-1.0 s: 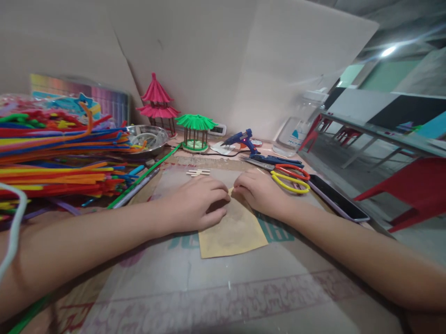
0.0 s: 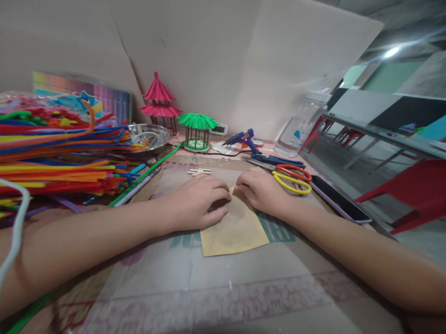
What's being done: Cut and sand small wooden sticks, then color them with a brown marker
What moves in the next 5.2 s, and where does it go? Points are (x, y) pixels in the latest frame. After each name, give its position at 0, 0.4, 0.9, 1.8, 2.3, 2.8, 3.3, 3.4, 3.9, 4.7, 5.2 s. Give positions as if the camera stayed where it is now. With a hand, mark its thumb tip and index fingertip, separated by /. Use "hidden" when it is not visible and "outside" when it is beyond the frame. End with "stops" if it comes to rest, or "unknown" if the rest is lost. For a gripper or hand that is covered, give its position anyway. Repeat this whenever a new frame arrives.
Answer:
yellow sandpaper sheet: (233, 225) (232, 225) (232, 226) (230, 228) (230, 228) (230, 228) (230, 228) (230, 228) (230, 228) (230, 228) (237, 210)
short wooden stick: (234, 189) (236, 189) (233, 199) (233, 192) (233, 197) (234, 197) (233, 198) (232, 198) hidden hidden hidden
short wooden stick: hidden hidden hidden hidden hidden hidden hidden hidden hidden (255, 175) (242, 185)
left hand: (227, 210)/(230, 205) (227, 209)/(229, 205) (226, 209)/(228, 206) (230, 198)/(226, 201) (233, 200)/(229, 199) (233, 202)/(234, 196) (231, 200)/(232, 200) (230, 198)/(230, 199) (215, 181)/(221, 180) (205, 177)/(200, 179) (220, 186)/(229, 184)
right hand: (238, 189)/(240, 194) (238, 189)/(241, 195) (236, 193)/(240, 198) (233, 196)/(236, 193) (229, 205)/(227, 210) (228, 206)/(230, 210) (227, 205)/(230, 212) (228, 204)/(228, 210) (242, 183)/(245, 188) (259, 168)/(258, 172) (247, 183)/(241, 182)

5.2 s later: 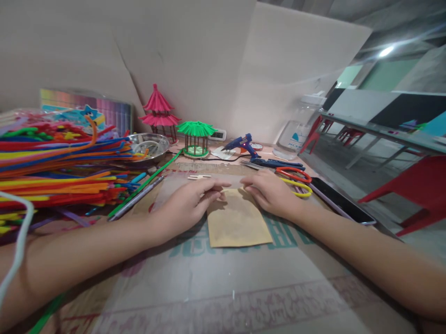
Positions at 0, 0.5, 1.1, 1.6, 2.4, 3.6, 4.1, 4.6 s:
yellow sandpaper sheet: (236, 216) (237, 216) (237, 223) (236, 225) (236, 225) (235, 224) stops
short wooden stick: (241, 189) (230, 194) (242, 196) (240, 202) (242, 190) (238, 202) (239, 205) (234, 200)
left hand: (219, 192)/(228, 190) (226, 196)/(231, 181) (225, 215)/(228, 211) (226, 214)/(224, 215) (224, 216)/(231, 208) (223, 215)/(228, 211) stops
right hand: (247, 188)/(240, 186) (233, 197)/(223, 190) (237, 191)/(236, 192) (239, 192)/(241, 197) (241, 187)/(240, 185) (237, 200)/(238, 207) (235, 202)/(236, 209) (235, 200)/(237, 205)

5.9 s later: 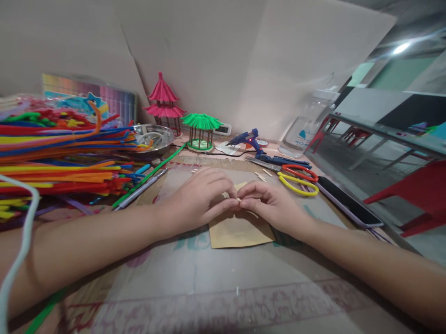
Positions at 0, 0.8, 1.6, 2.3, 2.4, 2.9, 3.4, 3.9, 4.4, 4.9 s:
short wooden stick: (238, 199) (237, 204) (239, 200) (242, 197) (241, 197) (243, 193) (243, 200) (238, 192) stops
left hand: (238, 203)/(233, 204) (236, 205)/(235, 205) (239, 214)/(242, 197) (233, 204)/(232, 197) (229, 205)/(230, 200) stops
right hand: (237, 204)/(237, 202) (235, 207)/(234, 213) (238, 203)/(238, 209) (240, 192)/(245, 194) (242, 191)/(246, 194) (241, 195)/(245, 200) (241, 196)/(242, 202) (240, 196)/(242, 202) (245, 189)/(242, 194) (247, 187)/(239, 192)

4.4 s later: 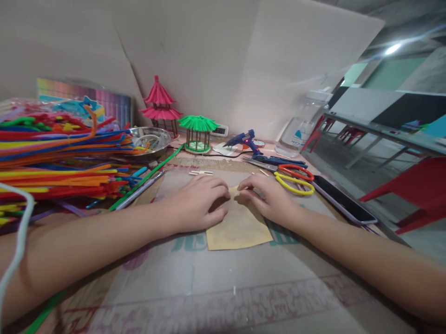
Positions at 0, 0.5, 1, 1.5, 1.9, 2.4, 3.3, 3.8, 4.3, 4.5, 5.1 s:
yellow sandpaper sheet: (236, 220) (236, 219) (237, 219) (236, 220) (236, 220) (236, 219) (235, 219) (234, 217) (230, 212) (230, 212) (239, 221)
short wooden stick: (237, 188) (235, 190) (234, 196) (235, 192) (238, 192) (238, 198) (240, 201) (239, 190) (266, 183) (303, 241) (250, 184)
left hand: (226, 209)/(229, 201) (226, 209)/(229, 202) (225, 209)/(229, 202) (226, 209)/(229, 202) (226, 208)/(229, 202) (226, 208)/(229, 202) (225, 208)/(229, 202) (225, 207)/(228, 201) (213, 198)/(220, 198) (213, 198)/(220, 197) (228, 212)/(231, 202)
right hand: (243, 190)/(240, 194) (245, 187)/(236, 193) (242, 191)/(237, 198) (246, 188)/(239, 194) (242, 190)/(237, 191) (238, 196)/(242, 200) (237, 200)/(240, 206) (238, 196)/(242, 200) (267, 184)/(276, 194) (296, 226)/(299, 231) (245, 184)/(242, 188)

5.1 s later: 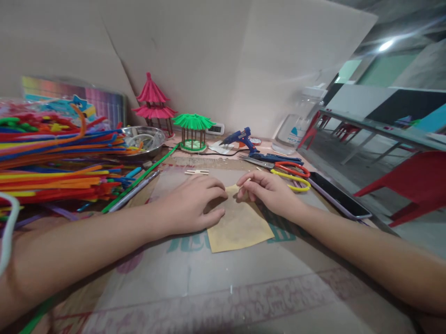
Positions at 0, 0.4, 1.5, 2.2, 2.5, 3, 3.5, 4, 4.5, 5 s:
short wooden stick: (245, 183) (240, 193) (241, 193) (235, 187) (234, 188) (240, 189) (238, 185) (234, 195) (239, 184) (234, 200)
left hand: (224, 211)/(228, 202) (222, 210)/(230, 203) (220, 209)/(228, 204) (224, 211)/(233, 203) (224, 211)/(233, 204) (223, 211)/(233, 204) (223, 211)/(233, 203) (222, 210)/(232, 204) (225, 210)/(231, 201) (234, 200)/(230, 202)
right hand: (241, 183)/(238, 187) (236, 195)/(241, 199) (237, 195)/(241, 202) (237, 188)/(239, 191) (237, 188)/(237, 192) (237, 187)/(238, 191) (238, 188)/(239, 191) (234, 193)/(235, 196) (237, 185)/(238, 187) (232, 204)/(232, 204)

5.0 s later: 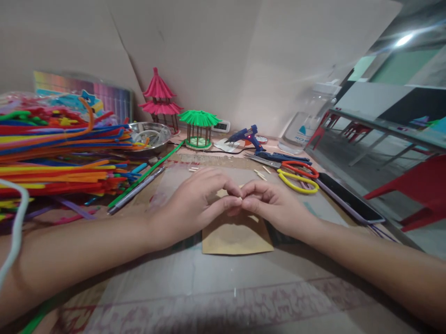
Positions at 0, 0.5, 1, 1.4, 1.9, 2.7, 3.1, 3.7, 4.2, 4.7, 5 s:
short wooden stick: (241, 199) (241, 197) (194, 170) hidden hidden hidden hidden hidden hidden hidden hidden
short wooden stick: hidden hidden hidden (263, 168) (244, 195) (243, 198) (244, 198) (241, 200) (248, 189) (236, 195) (238, 193)
left hand: (240, 198)/(237, 200) (241, 199)/(238, 202) (197, 163)/(197, 165) (194, 171)/(191, 174) (234, 198)/(235, 202) (245, 210)/(249, 192) (247, 211)/(248, 195) (240, 200)/(237, 203) (236, 214)/(237, 205) (234, 215)/(234, 207) (233, 215)/(234, 207)
right hand: (239, 203)/(239, 202) (237, 207)/(240, 205) (266, 173)/(267, 178) (264, 168)/(262, 172) (241, 199)/(237, 198) (240, 197)/(244, 208) (243, 196)/(244, 203) (237, 201)/(241, 204) (247, 188)/(244, 192) (240, 195)/(240, 201) (244, 192)/(238, 194)

